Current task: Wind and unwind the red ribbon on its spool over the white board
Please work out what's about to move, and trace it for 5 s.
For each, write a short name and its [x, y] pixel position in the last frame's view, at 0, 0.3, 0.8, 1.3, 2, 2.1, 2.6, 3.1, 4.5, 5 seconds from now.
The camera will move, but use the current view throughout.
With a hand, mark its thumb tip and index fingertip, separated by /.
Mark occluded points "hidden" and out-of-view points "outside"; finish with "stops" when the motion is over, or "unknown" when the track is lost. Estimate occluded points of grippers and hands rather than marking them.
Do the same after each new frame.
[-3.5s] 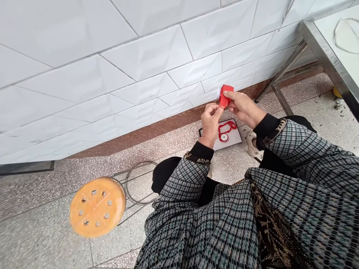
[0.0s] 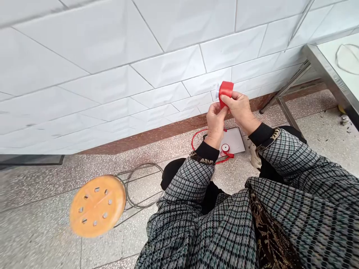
red ribbon spool: [225, 91] [225, 94] [226, 104] [230, 105] [231, 118] [231, 117] [238, 102] [238, 105] [238, 106] [233, 116]
left hand: [228, 102]/[222, 106] [225, 99]/[222, 106] [227, 106]/[224, 115] [229, 111]/[222, 118] [234, 136]/[228, 108] [234, 132]/[226, 108] [232, 115]/[228, 118] [237, 123]/[235, 130] [236, 118]/[231, 124] [235, 130]/[228, 106]
right hand: [220, 96]/[222, 97] [218, 96]/[223, 100] [227, 98]/[229, 99] [230, 99]/[234, 99] [232, 110]/[234, 112] [231, 109]/[234, 112] [237, 94]/[242, 100] [237, 97]/[240, 99] [240, 97]/[242, 99] [235, 109]/[236, 109]

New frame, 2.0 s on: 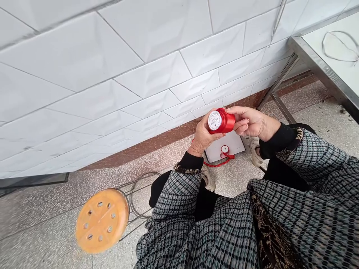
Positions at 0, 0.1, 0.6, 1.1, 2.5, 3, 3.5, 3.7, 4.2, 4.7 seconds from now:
red ribbon spool: [222, 120] [221, 119] [227, 103] [228, 106] [228, 107] [225, 118] [225, 111] [230, 106] [224, 119] [227, 109]
left hand: [227, 139]/[219, 110] [226, 135]/[216, 110] [223, 117]/[220, 120] [227, 124]/[228, 132] [227, 119]/[224, 126] [228, 132]/[219, 108] [225, 118]/[222, 117] [228, 120]/[223, 126] [229, 133]/[219, 108] unknown
right hand: [221, 112]/[224, 114] [220, 112]/[223, 114] [225, 95]/[231, 100] [225, 98]/[230, 99] [229, 98]/[232, 99] [225, 110]/[226, 110] [224, 104]/[230, 110] [229, 99]/[233, 102] [225, 111]/[227, 112] [226, 102]/[230, 106]

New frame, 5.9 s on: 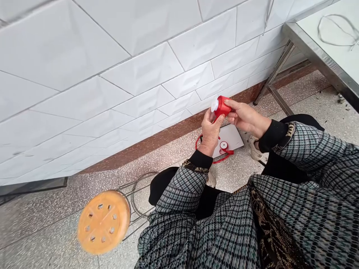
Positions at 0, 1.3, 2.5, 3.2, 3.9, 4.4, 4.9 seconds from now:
red ribbon spool: [221, 107] [222, 118] [223, 112] [212, 118] [215, 123] [221, 124] [222, 135]
left hand: [223, 114]/[217, 109] [226, 136]/[218, 105] [226, 127]/[212, 101] [217, 122]/[207, 113] [218, 133]/[212, 132] [221, 134]/[217, 136] [227, 144]/[215, 127]
right hand: [221, 99]/[225, 102] [222, 109]/[223, 110] [224, 105]/[226, 105] [208, 110]/[215, 119] [212, 121]/[219, 126] [221, 116]/[223, 119] [220, 126]/[225, 131]

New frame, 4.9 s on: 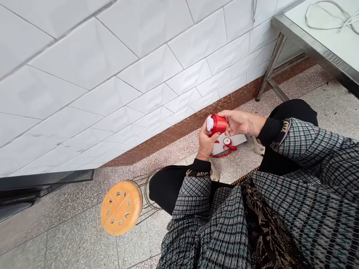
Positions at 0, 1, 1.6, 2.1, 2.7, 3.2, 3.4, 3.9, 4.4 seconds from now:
red ribbon spool: [217, 124] [217, 122] [218, 116] [219, 117] [217, 124] [221, 116] [220, 117] [220, 119] [216, 121]
left hand: [221, 132]/[212, 118] [221, 128]/[213, 116] [219, 123]/[214, 117] [221, 124]/[216, 131] [222, 128]/[216, 123] [220, 122]/[217, 128] [220, 124]/[217, 131] [222, 125]/[214, 118] [220, 125]/[217, 123]
right hand: [214, 116]/[218, 119] [214, 114]/[219, 117] [218, 109]/[219, 111] [219, 110]/[220, 112] [215, 117]/[218, 120] [221, 110]/[222, 113] [221, 110]/[222, 113] [219, 112]/[220, 114] [215, 114]/[217, 119]

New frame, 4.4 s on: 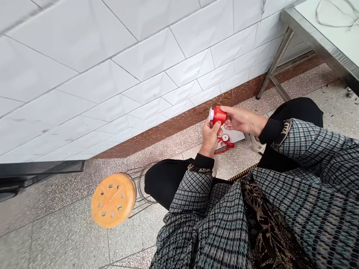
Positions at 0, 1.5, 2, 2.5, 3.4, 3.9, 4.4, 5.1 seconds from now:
red ribbon spool: [218, 116] [265, 55] [286, 37] [257, 38] [200, 67] [210, 60] [260, 31] [211, 71]
right hand: [216, 109]/[219, 114] [269, 47]/[272, 57] [290, 34]/[295, 42] [254, 33]/[251, 49] [199, 75]/[204, 77] [209, 63]/[210, 68] [248, 29]/[250, 39] [208, 72]/[209, 77]

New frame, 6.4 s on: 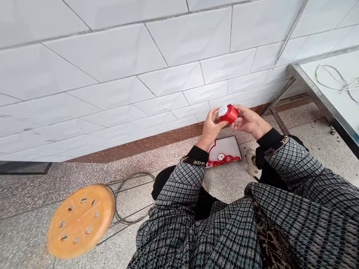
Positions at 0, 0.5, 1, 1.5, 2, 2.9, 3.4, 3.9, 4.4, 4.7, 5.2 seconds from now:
red ribbon spool: [228, 114] [223, 115] [233, 109] [228, 118] [227, 115] [224, 115] [229, 115] [227, 120] [227, 116] [227, 121] [229, 123]
left hand: [230, 120]/[221, 110] [229, 119]/[223, 111] [232, 120]/[228, 128] [232, 129]/[223, 108] [230, 117]/[224, 110] [230, 120]/[224, 116] [231, 124]/[227, 115] [232, 128]/[224, 115] [231, 123]/[226, 113] [231, 132]/[225, 114] [233, 139]/[226, 115]
right hand: [230, 108]/[231, 110] [223, 108]/[228, 115] [233, 98]/[237, 106] [229, 111]/[231, 113] [226, 109]/[229, 114] [225, 111]/[228, 118] [230, 107]/[231, 109] [228, 110]/[229, 115] [229, 109]/[230, 112] [227, 112]/[229, 115] [228, 113]/[233, 117]

